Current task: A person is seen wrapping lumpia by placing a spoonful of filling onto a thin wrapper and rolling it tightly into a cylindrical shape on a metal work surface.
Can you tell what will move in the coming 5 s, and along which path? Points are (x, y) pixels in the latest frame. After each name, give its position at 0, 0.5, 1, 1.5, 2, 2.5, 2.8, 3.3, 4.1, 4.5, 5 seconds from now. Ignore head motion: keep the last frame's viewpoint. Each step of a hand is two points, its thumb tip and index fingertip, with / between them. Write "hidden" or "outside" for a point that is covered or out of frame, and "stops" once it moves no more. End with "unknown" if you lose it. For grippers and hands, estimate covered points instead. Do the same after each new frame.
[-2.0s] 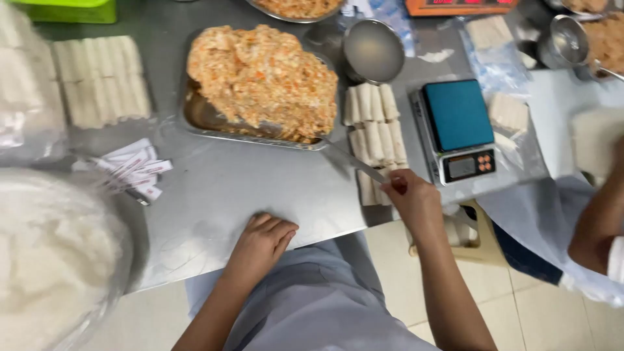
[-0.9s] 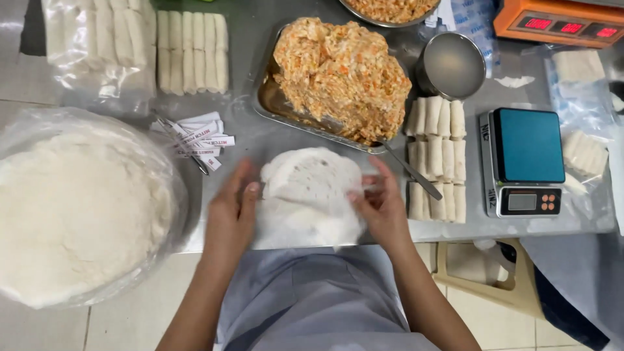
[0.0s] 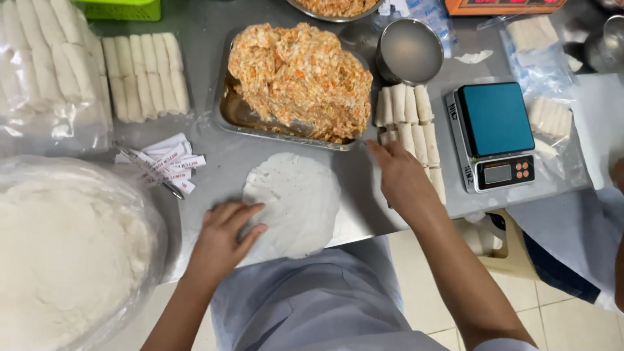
metal fork: (365, 141) (360, 138) (366, 121) (370, 98) (330, 202) (337, 218) (328, 216) (367, 134) (381, 143) stops
rectangular metal tray of filling: (293, 88) (293, 88) (295, 81) (294, 68) (298, 72) (298, 72) (298, 72) (298, 72) (298, 72) (297, 71) (298, 77)
left hand: (263, 228)/(265, 208) (250, 177)/(243, 157) (330, 135)/(327, 131) (302, 117)/(313, 120) (280, 239)/(281, 239) (295, 245)/(293, 248) (298, 252)/(293, 255) (293, 243)/(290, 247) (295, 234)/(288, 225) (288, 121)/(283, 126) (291, 127)/(290, 128)
right hand: (389, 167)/(370, 149) (389, 154)/(365, 144) (398, 136)/(378, 127) (397, 115)/(384, 111) (369, 220)/(336, 204) (367, 232)/(345, 220) (363, 229)/(336, 215) (403, 163)/(374, 142) (298, 233)/(295, 229) stops

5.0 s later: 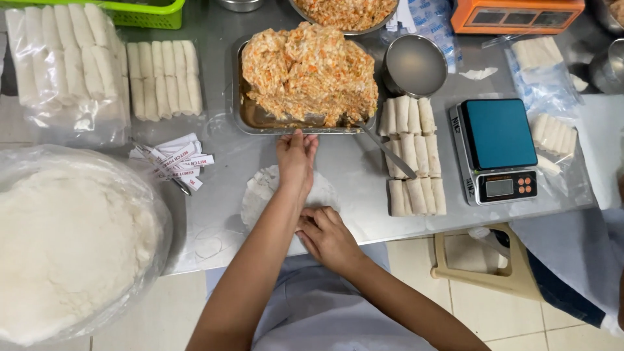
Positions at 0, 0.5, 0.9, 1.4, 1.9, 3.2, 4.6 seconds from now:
thin lumpia wrapper: (290, 201) (290, 201) (288, 200) (300, 196) (294, 194) (293, 216) (294, 204)
left hand: (297, 132)/(297, 132) (301, 236)/(297, 228) (270, 233)/(269, 230) (299, 220)/(310, 217) (307, 231)/(309, 218) (298, 250)/(299, 244) (290, 206)/(289, 207)
right hand: (298, 232)/(298, 225) (299, 236)/(297, 230) (280, 231)/(274, 228) (338, 222)/(336, 217) (348, 204)/(351, 169) (300, 201)/(298, 195) (298, 221)/(296, 209)

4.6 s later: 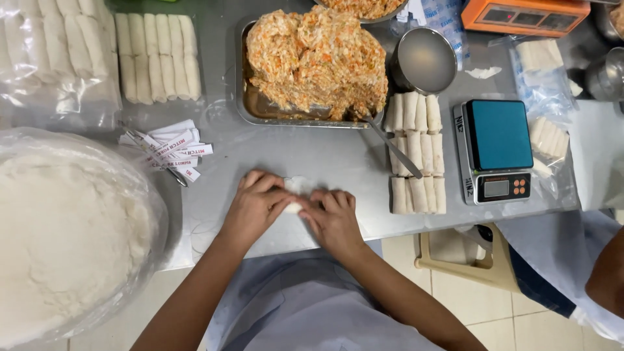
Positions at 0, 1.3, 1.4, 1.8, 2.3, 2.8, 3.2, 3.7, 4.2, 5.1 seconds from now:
thin lumpia wrapper: (296, 198) (395, 202) (407, 190) (427, 194) stops
small stack of round wrappers: hidden hidden hidden hidden (35, 242) (251, 233) (290, 186) (290, 189) (292, 185) (295, 184)
left hand: (291, 199)/(290, 200) (328, 220)/(330, 214) (325, 224)/(328, 220) (184, 239)/(198, 230) (106, 263)/(99, 264) (300, 295)/(299, 285) (324, 234)/(326, 205) (305, 212)/(319, 208) (307, 233)/(306, 231) (322, 240)/(312, 221)
right hand: (300, 215)/(297, 202) (394, 215)/(399, 198) (406, 199)/(413, 185) (422, 199)/(423, 187) (355, 237)/(345, 227) (346, 246)/(268, 266) (344, 225)/(336, 206) (336, 214)/(336, 191) (337, 219)/(337, 194) (323, 233)/(329, 199)

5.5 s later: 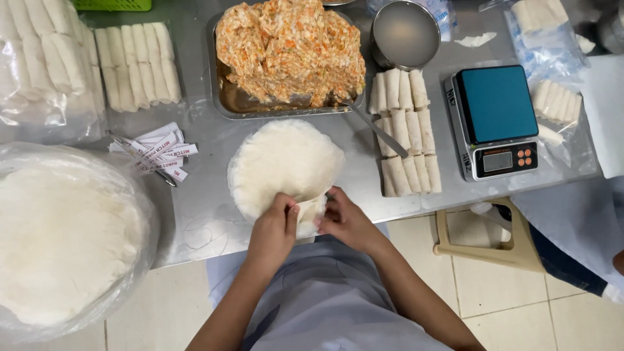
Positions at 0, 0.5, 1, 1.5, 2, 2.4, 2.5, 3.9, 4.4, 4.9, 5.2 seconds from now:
small stack of round wrappers: (286, 175) (284, 195) (286, 197) (284, 197) (286, 195) (303, 192) (299, 193) (140, 238) (50, 244) stops
thin lumpia wrapper: hidden hidden hidden hidden hidden hidden hidden (264, 200) (288, 189) stops
left hand: (296, 209)/(295, 209) (281, 198)/(278, 197) (296, 195)/(288, 190) (313, 196)/(309, 188) (317, 179)/(314, 178) (268, 168)/(263, 151) (283, 152)/(284, 137) (96, 237)/(90, 237) (303, 246)/(292, 225) (314, 223)/(312, 216) (318, 218)/(313, 188)
right hand: (314, 223)/(316, 190) (330, 214)/(327, 199) (321, 202)/(319, 193) (319, 194)/(323, 185) (294, 229)/(271, 228) (351, 187)/(355, 170) (337, 198)/(347, 170) (289, 175)/(292, 165) (356, 209)/(341, 195) (323, 220)/(328, 192) (323, 213)/(333, 186)

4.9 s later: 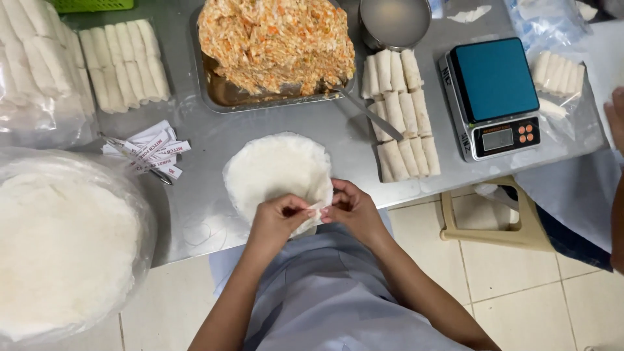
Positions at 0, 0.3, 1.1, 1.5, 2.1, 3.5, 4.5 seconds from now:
metal fork: (368, 112) (368, 112) (368, 112) (368, 112) (368, 112) (356, 99) (315, 147)
thin lumpia wrapper: (279, 181) (280, 181) (294, 195) (305, 188) (307, 198) (237, 157) (237, 157)
thin round wrapper sheet: hidden hidden hidden (243, 203) (108, 292) (51, 251) (51, 251)
left hand: (314, 216)/(311, 209) (317, 210)/(311, 181) (303, 183)/(287, 160) (219, 192)/(205, 201) (113, 280)/(119, 283) (264, 178)/(267, 173) (273, 218)/(273, 205)
right hand: (322, 212)/(327, 184) (322, 205)/(331, 177) (304, 174)/(311, 156) (345, 153)/(344, 155) (325, 170)/(324, 156) (376, 118)/(365, 98) (353, 162)/(327, 150)

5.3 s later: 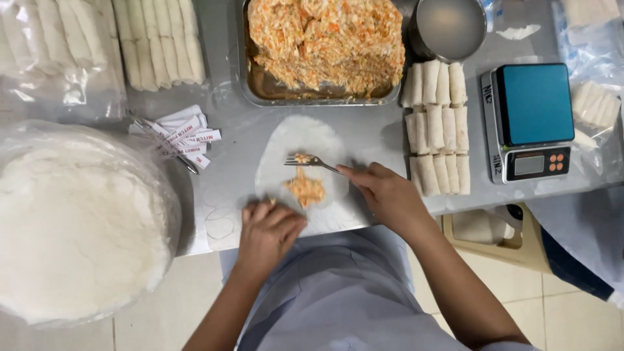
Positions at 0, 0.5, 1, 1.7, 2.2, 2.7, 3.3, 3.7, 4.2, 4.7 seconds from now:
metal fork: (333, 169) (404, 129) stops
thin lumpia wrapper: (302, 170) (320, 169) (319, 165) (306, 180) (322, 169) (342, 154) (321, 193) (312, 207) (311, 204) (330, 189)
left hand: (304, 225)/(301, 225) (297, 146)/(294, 140) (294, 179)/(299, 165) (269, 208)/(272, 192) (316, 192)/(327, 189) (321, 201)/(323, 185) (311, 225)/(320, 214) (316, 220)/(312, 208) (311, 209)/(303, 198) (300, 186)/(301, 180)
right hand: (360, 183)/(340, 171) (292, 194)/(286, 177) (308, 189)/(301, 179) (285, 200)/(282, 198) (351, 193)/(350, 188) (355, 176)/(359, 131) (323, 226)/(299, 184) (321, 228)/(320, 190) (316, 208)/(313, 195) (321, 184)/(319, 176)

